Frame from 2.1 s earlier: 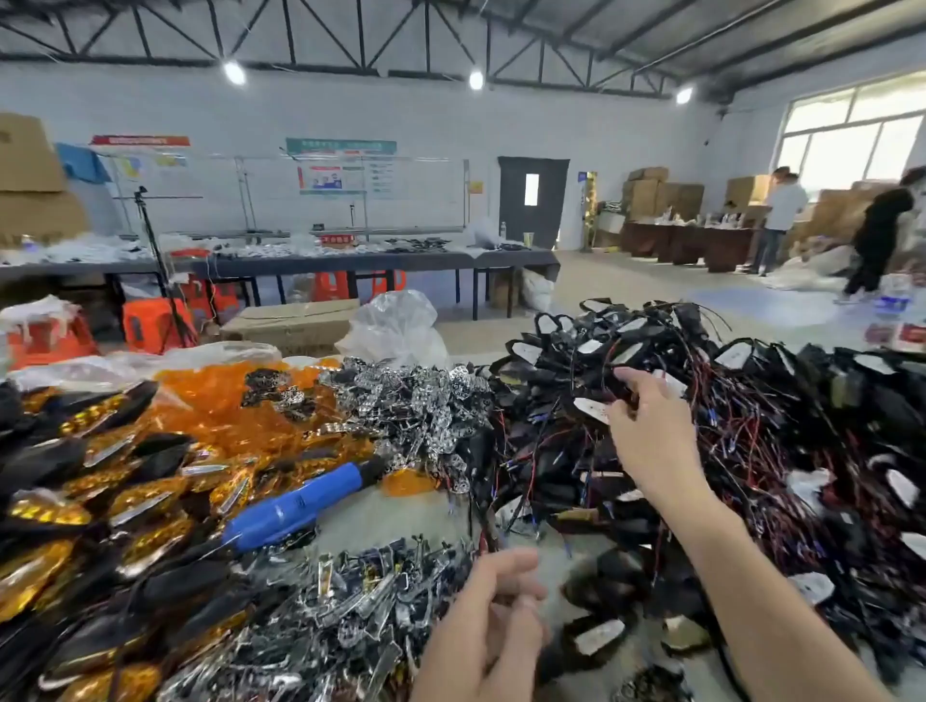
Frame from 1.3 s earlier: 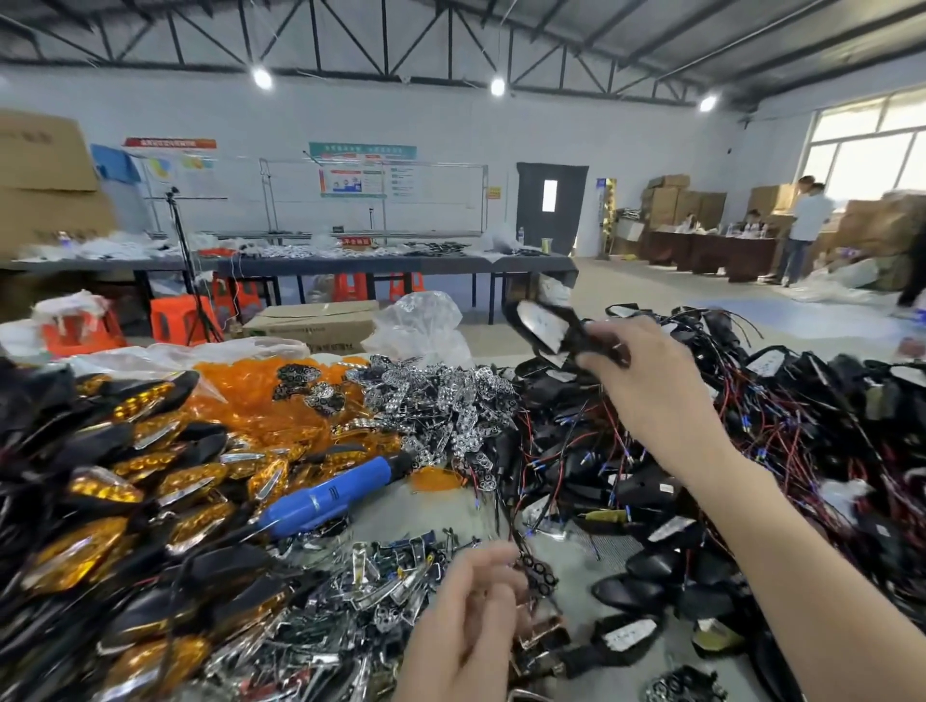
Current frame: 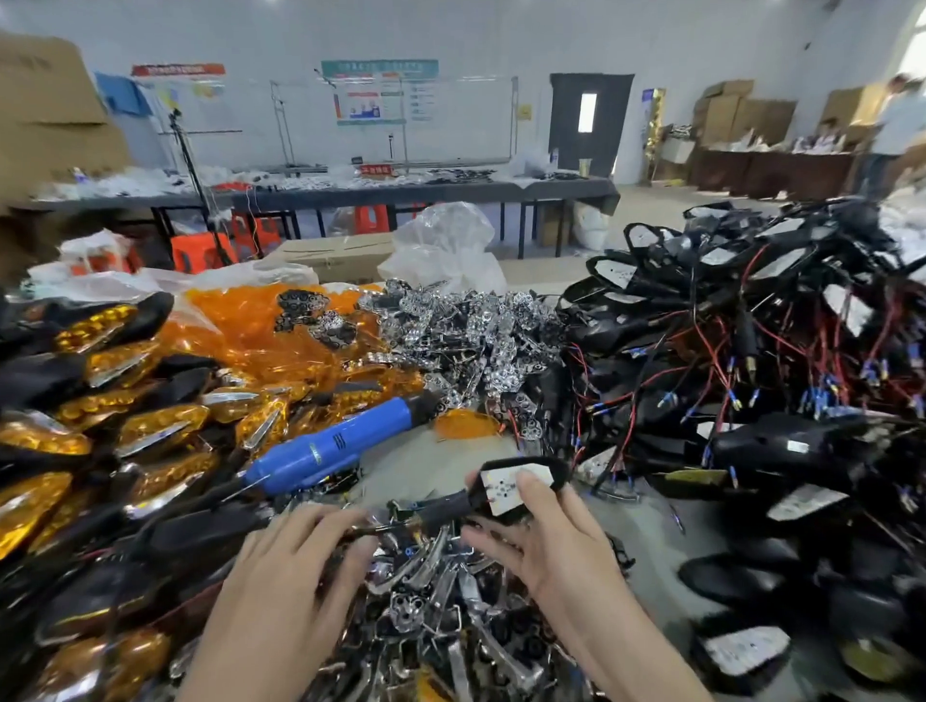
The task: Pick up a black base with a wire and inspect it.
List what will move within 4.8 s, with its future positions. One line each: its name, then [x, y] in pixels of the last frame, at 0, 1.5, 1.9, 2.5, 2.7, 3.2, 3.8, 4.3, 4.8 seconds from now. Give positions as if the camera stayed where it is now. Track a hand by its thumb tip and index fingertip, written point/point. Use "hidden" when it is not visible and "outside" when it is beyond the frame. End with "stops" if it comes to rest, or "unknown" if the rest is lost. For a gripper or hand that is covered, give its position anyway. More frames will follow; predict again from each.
black lamp base with wire: [514, 488] [558, 474] [550, 479] [546, 490] [545, 489] [543, 482] [543, 481] [536, 483] [522, 484]
silver reflector: hidden [435, 375] [395, 555] hidden hidden hidden hidden hidden hidden
left hand: [368, 541]/[379, 521] [435, 385]/[437, 380] [370, 508]/[391, 527] [433, 534]/[400, 564] [432, 535]/[401, 567] [424, 531]/[391, 568] [424, 531]/[397, 566] [414, 522]/[405, 553] [402, 510]/[419, 479]
right hand: [509, 477]/[495, 464] [580, 453]/[542, 451] [569, 456]/[542, 451] [559, 468]/[538, 449] [559, 466]/[536, 446] [565, 461]/[532, 441] [566, 456]/[529, 440] [561, 462]/[526, 457] [550, 467]/[533, 457]

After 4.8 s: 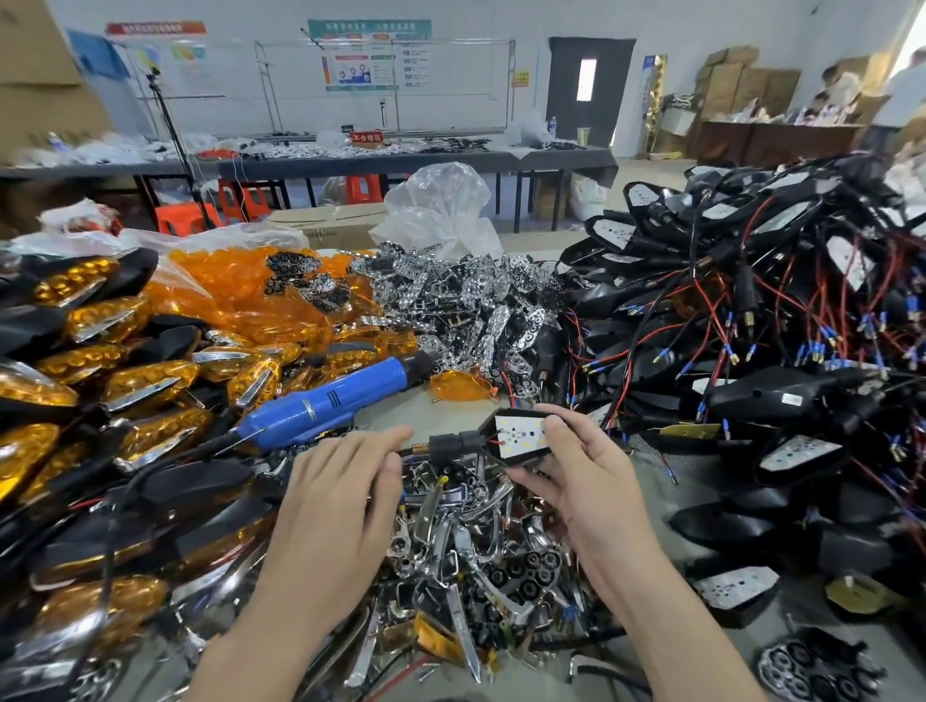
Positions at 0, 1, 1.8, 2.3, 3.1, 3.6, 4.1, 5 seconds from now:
black lamp base with wire: [518, 436] [499, 430] [514, 443] [509, 431] [527, 428] [533, 431] [568, 418] [615, 405]
left hand: [398, 459]/[415, 431] [421, 464]/[412, 429] [426, 465]/[433, 430] [414, 469]/[424, 431] [403, 468]/[395, 458] [408, 473]/[417, 439] [350, 458]/[355, 453] [356, 360]/[351, 356]
right hand: [546, 420]/[530, 411] [529, 420]/[513, 436] [546, 417]/[516, 428] [547, 416]/[542, 397] [562, 414]/[531, 398] [568, 414]/[540, 396] [605, 409]/[573, 397] [638, 410]/[616, 401]

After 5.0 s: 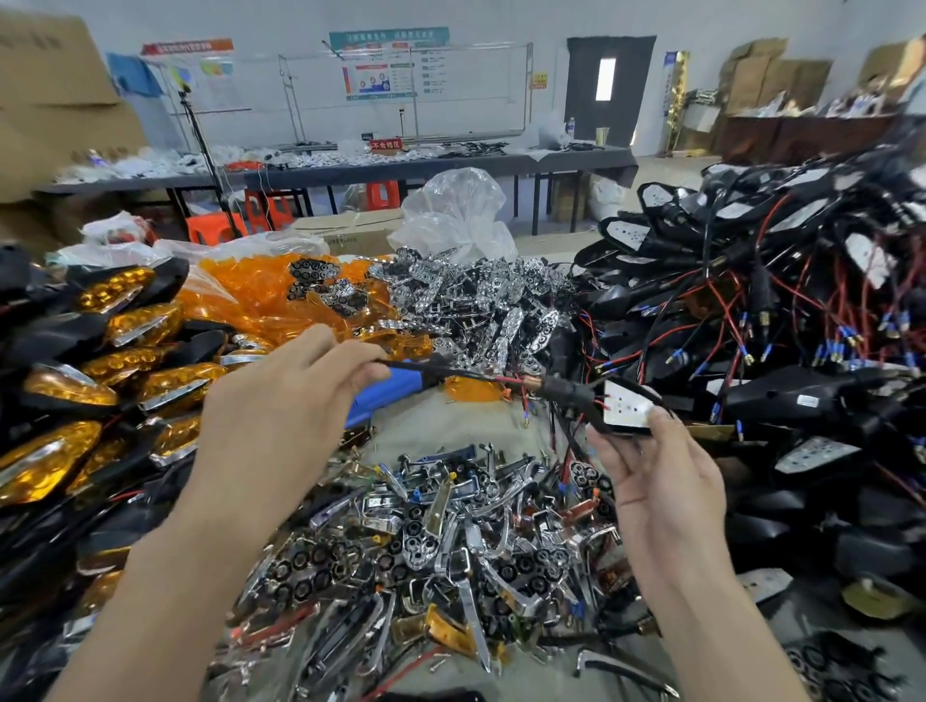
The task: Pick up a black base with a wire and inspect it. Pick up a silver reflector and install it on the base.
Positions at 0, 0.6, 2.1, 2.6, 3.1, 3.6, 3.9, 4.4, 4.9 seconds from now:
black lamp base with wire: [624, 405] [549, 424] [542, 431] [540, 428] [550, 433] [550, 435] [549, 432] [558, 426] [548, 419]
black plastic frame: outside outside outside outside outside outside [475, 667] [463, 681] [463, 681]
left hand: [372, 362]/[368, 358] [426, 457]/[421, 441] [421, 463]/[426, 438] [419, 447]/[423, 437] [468, 619]/[466, 605] outside outside/[479, 672] [479, 584]/[484, 564] [374, 552]/[390, 546]
right hand: [649, 410]/[626, 401] [582, 414]/[555, 398] [570, 420]/[547, 408] [572, 419]/[545, 404] [578, 428]/[556, 420] [576, 430]/[558, 424] [580, 426]/[557, 418] [586, 422]/[564, 412] [575, 416]/[553, 405]

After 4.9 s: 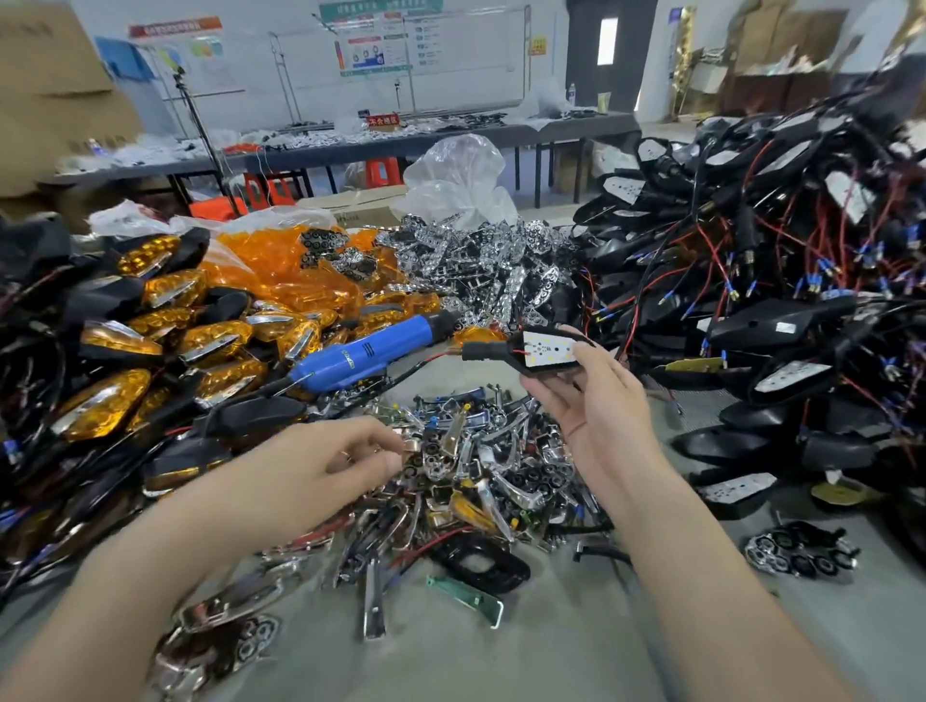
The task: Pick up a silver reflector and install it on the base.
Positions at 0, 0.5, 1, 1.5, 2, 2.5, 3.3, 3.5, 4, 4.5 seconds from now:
black lamp base with wire: [547, 350] [435, 317] [484, 328] [529, 371] [525, 367] [528, 367] [519, 353] [510, 353] [504, 357] [502, 362]
silver reflector: hidden hidden hidden hidden hidden [369, 367] [496, 390] [494, 383] [485, 393] [483, 400]
left hand: [399, 456]/[412, 454] [256, 499]/[269, 491] [307, 507]/[318, 490] [356, 479]/[372, 444] [363, 470]/[385, 434] [361, 375]/[376, 360] [462, 383]/[488, 360] [458, 377]/[470, 359] stops
right hand: [571, 347]/[551, 338] [452, 316]/[436, 314] [504, 328]/[487, 323] [557, 364]/[532, 354] [555, 356]/[532, 343] [558, 358]/[535, 344] [556, 343]/[531, 323] [548, 350]/[522, 329] [542, 351]/[521, 326] [533, 359]/[510, 334]

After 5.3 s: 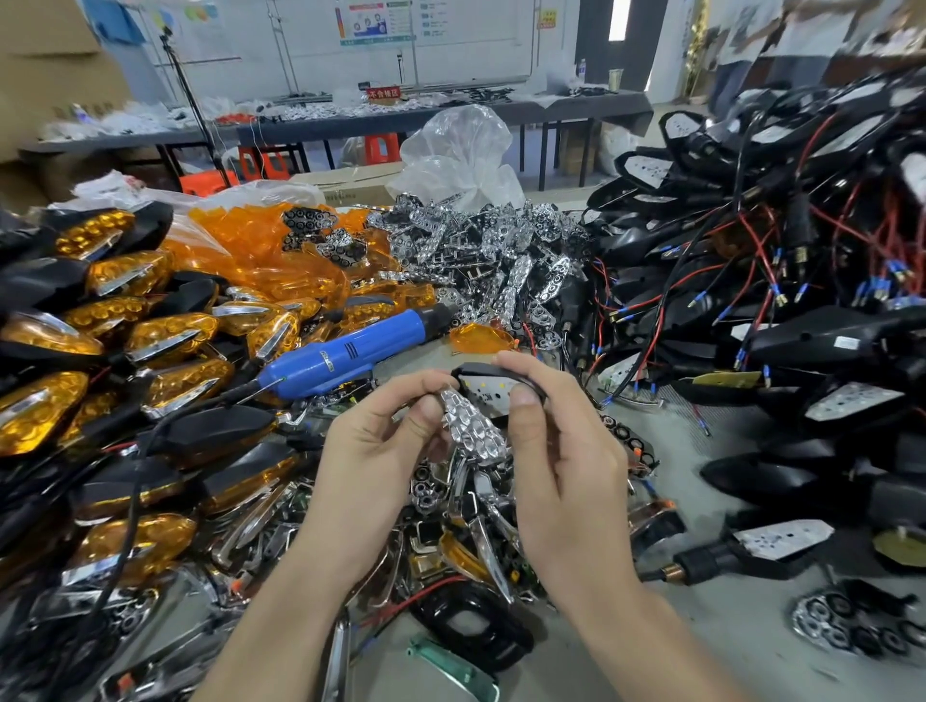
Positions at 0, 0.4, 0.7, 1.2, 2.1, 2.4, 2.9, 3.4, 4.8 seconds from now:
black lamp base with wire: [495, 389] [490, 389] [494, 383] [497, 384] [503, 386] [505, 386] [492, 393] [492, 395] [516, 386]
silver reflector: [473, 427] [472, 418] [479, 408] [500, 385] [441, 400] [443, 402] [448, 406] [465, 414] [435, 379]
left hand: [446, 399]/[454, 382] [446, 399]/[459, 384] [450, 396]/[462, 382] [468, 397]/[467, 356] [480, 438]/[447, 366] [479, 441]/[449, 369] [475, 445]/[453, 379] [467, 451]/[459, 379] [466, 423]/[445, 353]
right hand: [526, 393]/[500, 357] [517, 393]/[492, 358] [523, 385]/[497, 352] [535, 373]/[505, 349] [542, 367]/[514, 347] [543, 365]/[515, 340] [520, 381]/[499, 349] [511, 388]/[497, 353] [552, 364]/[528, 341]

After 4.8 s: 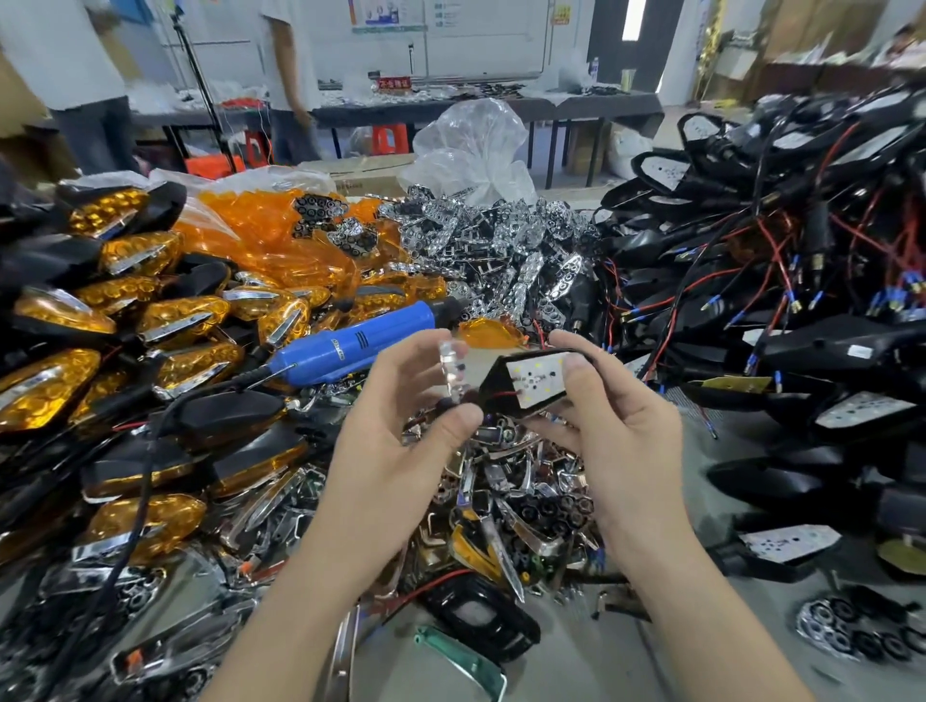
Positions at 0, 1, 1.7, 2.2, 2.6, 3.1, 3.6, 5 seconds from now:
black lamp base with wire: [531, 381] [527, 390] [519, 392] [507, 395] [507, 394] [535, 386] [565, 390] [525, 398]
silver reflector: [451, 371] [486, 411] [505, 405] [508, 397] [510, 395] [541, 384] [575, 387] [533, 398]
left hand: [480, 415]/[463, 344] [503, 455]/[490, 371] [500, 447]/[494, 369] [509, 437]/[495, 364] [514, 439]/[489, 363] [483, 419]/[475, 370] [499, 421]/[496, 387] [479, 414]/[478, 385]
right hand: [567, 360]/[545, 336] [557, 373]/[538, 331] [538, 382]/[523, 338] [556, 361]/[519, 350] [557, 364]/[529, 347] [584, 354]/[552, 343] [560, 370]/[543, 363] [572, 375]/[567, 360]

